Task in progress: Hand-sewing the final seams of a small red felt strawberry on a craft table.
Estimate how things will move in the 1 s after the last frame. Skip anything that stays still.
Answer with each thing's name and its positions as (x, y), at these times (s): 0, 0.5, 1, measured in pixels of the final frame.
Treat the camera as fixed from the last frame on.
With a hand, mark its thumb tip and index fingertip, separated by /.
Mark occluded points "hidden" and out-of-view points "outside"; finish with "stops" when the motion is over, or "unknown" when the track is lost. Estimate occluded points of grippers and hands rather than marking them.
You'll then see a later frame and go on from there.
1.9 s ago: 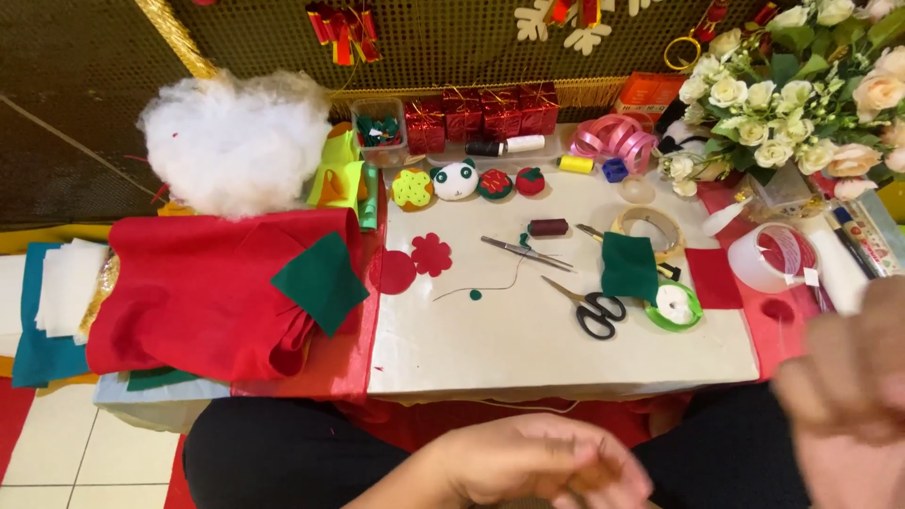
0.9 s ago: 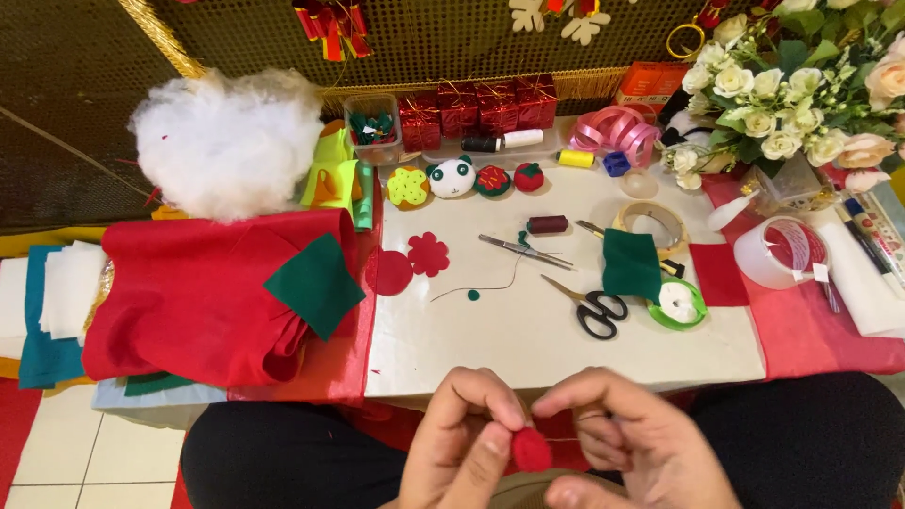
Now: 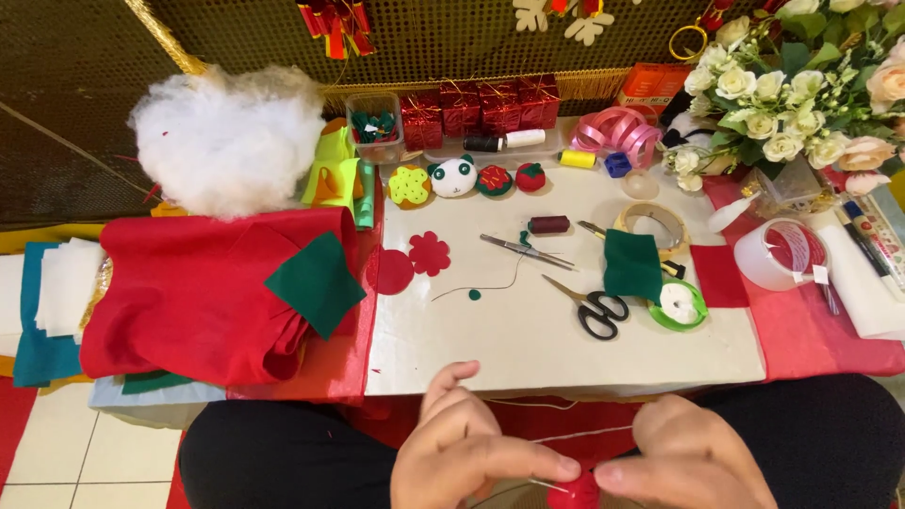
small red felt strawberry: (574, 493) (590, 496) (568, 471)
sewing needle with white thread: (549, 485) (541, 430) (552, 453)
left hand: (536, 506)/(578, 454) (594, 484)/(580, 493) (574, 489)/(539, 497)
right hand: outside/(600, 466) (613, 482)/(591, 426) (595, 489)/(551, 455)

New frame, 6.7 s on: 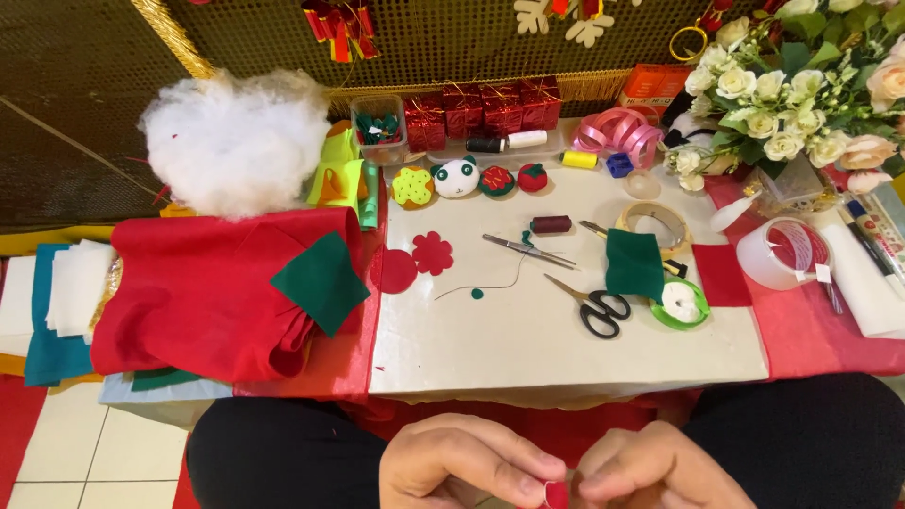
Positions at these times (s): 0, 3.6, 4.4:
small red felt strawberry: (557, 495) (551, 483) (553, 466)
left hand: (516, 507)/(536, 494) (547, 504)/(534, 448) (547, 488)/(527, 442)

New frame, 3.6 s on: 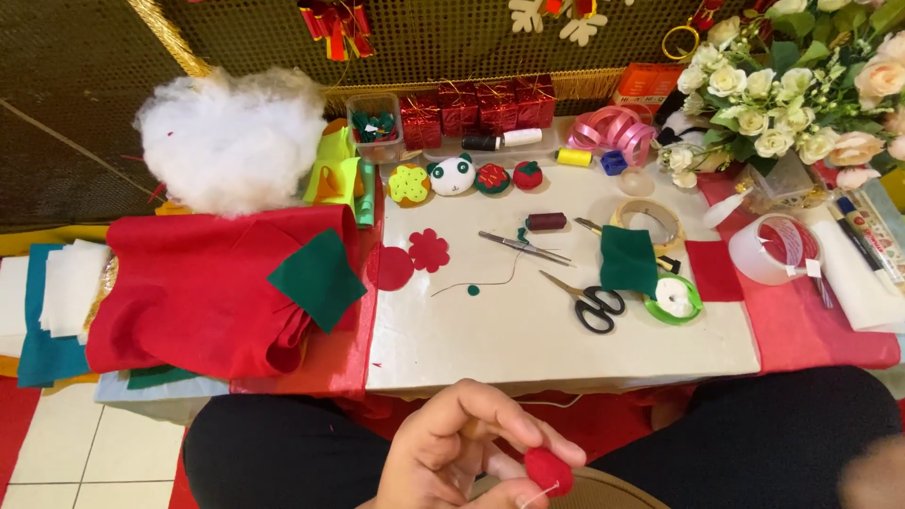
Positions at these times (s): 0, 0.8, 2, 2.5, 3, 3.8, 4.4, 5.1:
sewing needle with white thread: hidden (612, 463) (591, 437) (587, 446) (588, 444) (568, 486) (574, 494) (577, 488)
left hand: (543, 493)/(531, 439) (544, 477)/(524, 432) (536, 484)/(535, 443) (539, 488)/(551, 450) (543, 489)/(550, 447) (540, 488)/(538, 457) (536, 490)/(551, 457) (556, 488)/(547, 449)
right hand: (874, 395)/(904, 430) (606, 493)/(594, 430) outside/(586, 481) (577, 488)/(575, 460) (579, 490)/(582, 464) (594, 507)/(570, 458) (589, 508)/(577, 458) outside/(605, 458)

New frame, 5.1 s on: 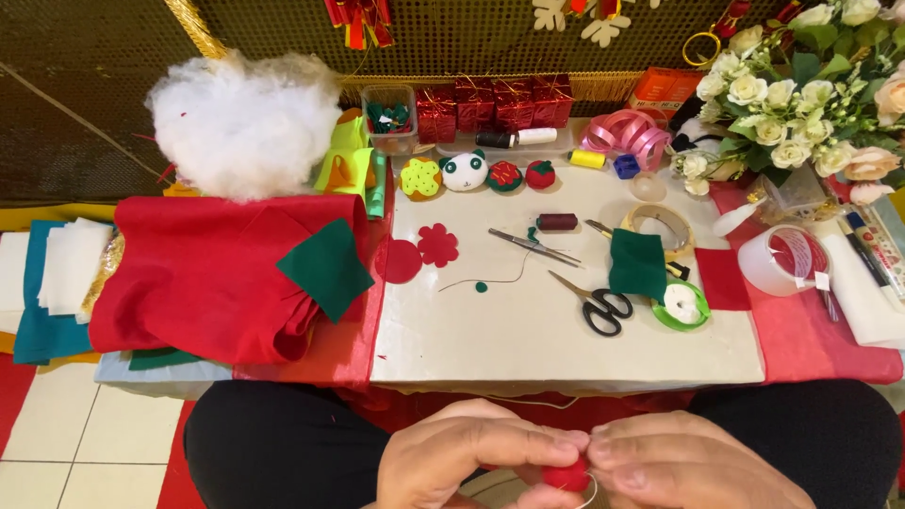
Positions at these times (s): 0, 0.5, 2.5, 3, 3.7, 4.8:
small red felt strawberry: (567, 474) (563, 447) (525, 426) (537, 439) (546, 456) (560, 477)
sewing needle with white thread: (591, 486) (580, 456) hidden hidden (570, 471) (608, 456)
left hand: (580, 484)/(572, 445) (571, 460)/(570, 422) (538, 450)/(529, 409) (535, 452)/(542, 408) (531, 467)/(565, 423) (540, 465)/(559, 436)
right hand: outside/(622, 458) (604, 451)/(601, 439) unknown

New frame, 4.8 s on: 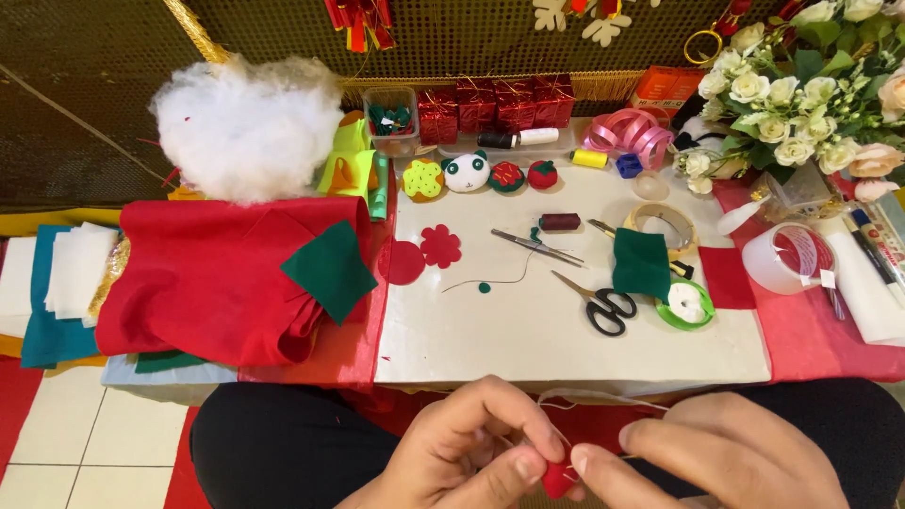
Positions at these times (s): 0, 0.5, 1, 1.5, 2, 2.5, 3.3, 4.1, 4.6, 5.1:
sewing needle with white thread: (608, 457) (624, 478) (578, 481) (600, 449) (570, 478) (573, 480) (576, 484) stops
left hand: (540, 466)/(558, 436) (551, 485)/(573, 451) (548, 490)/(581, 453) (543, 487)/(575, 443) (534, 484)/(569, 441) (534, 488)/(575, 449) (536, 487)/(572, 456) (532, 489)/(571, 458) (535, 489)/(574, 462) (537, 488)/(579, 466)
right hand: (602, 458)/(580, 448) (605, 471)/(581, 458) (616, 493)/(589, 456) outside/(588, 463) (579, 479)/(579, 465) (586, 481)/(584, 475) (587, 494)/(586, 478) (589, 500)/(587, 483) (584, 506)/(587, 488) (597, 497)/(590, 478)

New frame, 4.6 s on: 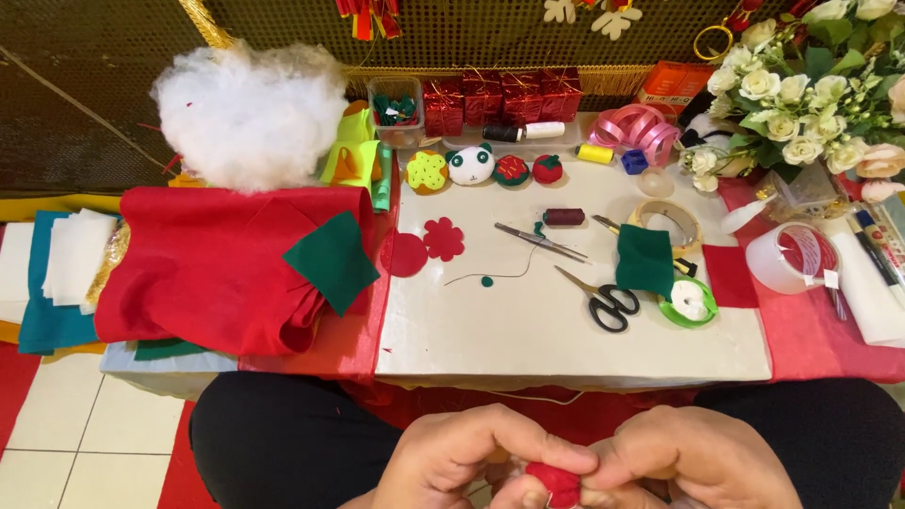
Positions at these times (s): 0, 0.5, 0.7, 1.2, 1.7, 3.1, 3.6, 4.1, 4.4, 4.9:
sewing needle with white thread: (586, 481) (588, 482) (588, 484) hidden hidden (571, 444) (572, 438) (578, 437) stops
left hand: (545, 484)/(583, 457) (547, 483)/(588, 461) (548, 485)/(590, 463) (549, 488)/(586, 463) (569, 492)/(582, 458) (567, 486)/(579, 475) (565, 493)/(577, 473) (561, 493)/(575, 475) stops
right hand: (591, 502)/(594, 483) (604, 493)/(597, 474) (604, 495)/(598, 480) (593, 498)/(599, 484) (592, 490)/(592, 477) (598, 480)/(593, 485) stops

